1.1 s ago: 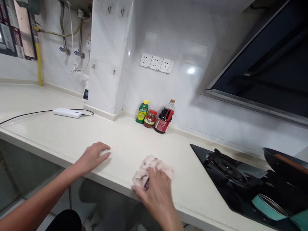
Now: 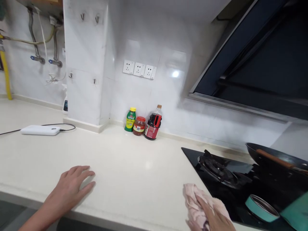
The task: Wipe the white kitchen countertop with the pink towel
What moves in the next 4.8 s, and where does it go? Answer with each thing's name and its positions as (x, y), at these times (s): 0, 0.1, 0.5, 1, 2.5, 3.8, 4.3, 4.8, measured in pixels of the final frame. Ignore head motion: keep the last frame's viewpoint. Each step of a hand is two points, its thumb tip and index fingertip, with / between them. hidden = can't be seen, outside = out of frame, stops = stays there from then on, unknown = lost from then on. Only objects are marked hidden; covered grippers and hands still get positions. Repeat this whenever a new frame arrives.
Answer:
pink towel: (194, 196) (198, 196) (180, 159) (145, 144) (168, 177) (131, 204) stops

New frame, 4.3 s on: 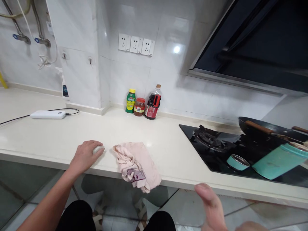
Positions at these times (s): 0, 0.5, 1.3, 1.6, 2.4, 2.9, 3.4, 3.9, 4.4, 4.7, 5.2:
pink towel: (137, 166) (137, 166) (122, 176) (149, 157) (118, 162) (181, 173) (213, 180) (117, 166) (143, 168) (147, 167) (143, 171)
left hand: (102, 149)/(102, 147) (103, 149)/(102, 147) (102, 150)/(103, 148) (102, 150)/(102, 149) (101, 149)/(102, 148) (102, 149)/(101, 147) (103, 149)/(102, 147) (103, 147)/(103, 147) (104, 145)/(102, 146) (140, 170)/(141, 152) (162, 186)/(159, 166)

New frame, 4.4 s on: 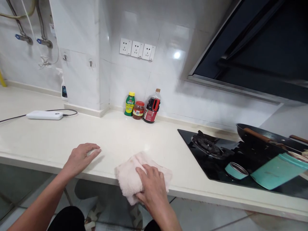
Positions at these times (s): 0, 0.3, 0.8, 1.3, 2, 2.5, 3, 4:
pink towel: (140, 175) (145, 174) (142, 178) (147, 164) stops
left hand: (100, 149)/(99, 150) (136, 178)/(138, 158) (158, 195)/(156, 173) (153, 156)/(161, 151) (166, 197)/(169, 179) (163, 191)/(163, 184) stops
right hand: (137, 192)/(135, 170) (130, 188)/(130, 163) (178, 180)/(166, 175) (177, 179)/(168, 174) (178, 182)/(171, 185) (175, 184)/(167, 188) (178, 184)/(174, 191) (178, 185)/(173, 190)

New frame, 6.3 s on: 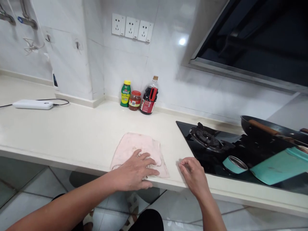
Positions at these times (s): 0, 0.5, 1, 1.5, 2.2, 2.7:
pink towel: (139, 154) (138, 155) (141, 159) (140, 162) (129, 170) (41, 159)
left hand: (152, 188)/(159, 176) (150, 196)/(154, 178) (151, 182)/(143, 181) (161, 189)/(161, 164) (136, 187)/(146, 177) (61, 161)/(63, 150)
right hand: (181, 164)/(181, 166) (180, 164)/(180, 160) (182, 163)/(183, 160) (178, 163)/(179, 160) (185, 164)/(181, 162) (180, 167)/(179, 163)

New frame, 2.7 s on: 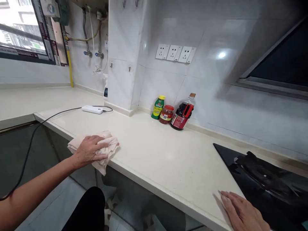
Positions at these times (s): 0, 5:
pink towel: (96, 150) (186, 151)
left hand: (108, 155)/(109, 147) (203, 160)/(195, 148)

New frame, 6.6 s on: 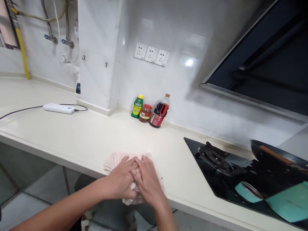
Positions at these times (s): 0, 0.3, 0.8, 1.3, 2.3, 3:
pink towel: (132, 175) (109, 169) (146, 182) (171, 176) (113, 169) (152, 162)
left hand: (136, 192)/(145, 174) (111, 185)/(119, 173) (148, 201)/(157, 177) (87, 145)/(89, 140) (88, 145)/(91, 141) (91, 146)/(93, 141)
right hand: (129, 179)/(133, 164) (105, 180)/(111, 161) (160, 184)/(160, 169) (162, 172)/(167, 164) (104, 186)/(102, 168) (143, 155)/(147, 149)

